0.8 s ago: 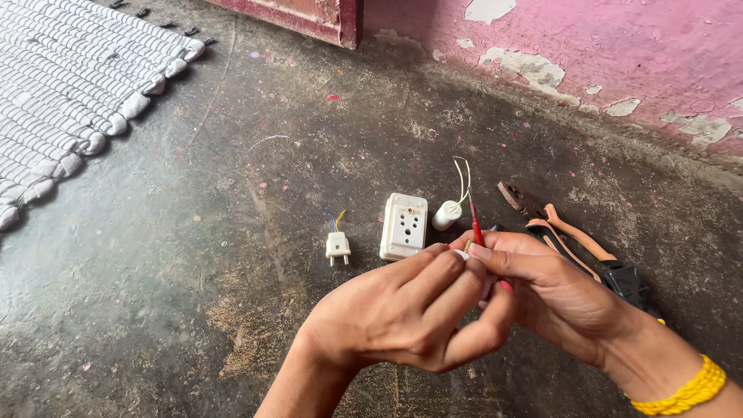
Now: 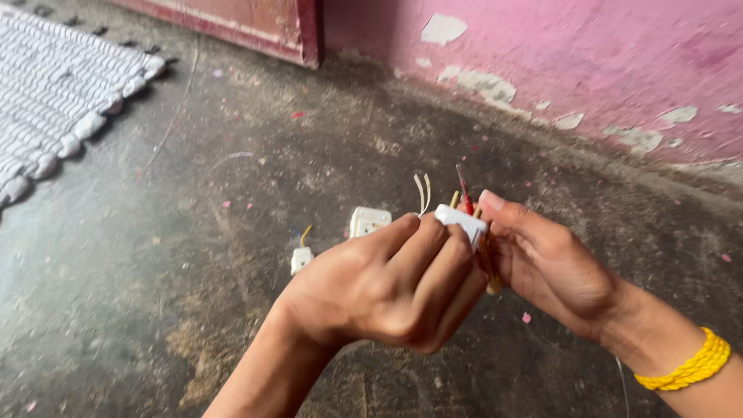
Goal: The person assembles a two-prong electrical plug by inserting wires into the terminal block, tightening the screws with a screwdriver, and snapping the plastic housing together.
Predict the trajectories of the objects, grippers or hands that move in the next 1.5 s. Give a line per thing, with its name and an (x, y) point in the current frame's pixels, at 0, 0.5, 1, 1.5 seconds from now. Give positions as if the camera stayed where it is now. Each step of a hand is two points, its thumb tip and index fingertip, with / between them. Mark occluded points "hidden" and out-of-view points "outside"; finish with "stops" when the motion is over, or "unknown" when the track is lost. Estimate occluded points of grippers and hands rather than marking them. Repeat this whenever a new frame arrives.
white two-prong plug with brass pins: (461, 225) (465, 240) (459, 241) (462, 247)
slim red screwdriver: (474, 217) (508, 229) (504, 237) (487, 250)
left hand: (467, 251)/(443, 254) (456, 283)/(428, 285) (451, 278)/(423, 283) (453, 289)/(429, 291)
right hand: (493, 197)/(449, 231) (520, 249)/(507, 225) (553, 244)/(524, 224) (536, 256)/(511, 237)

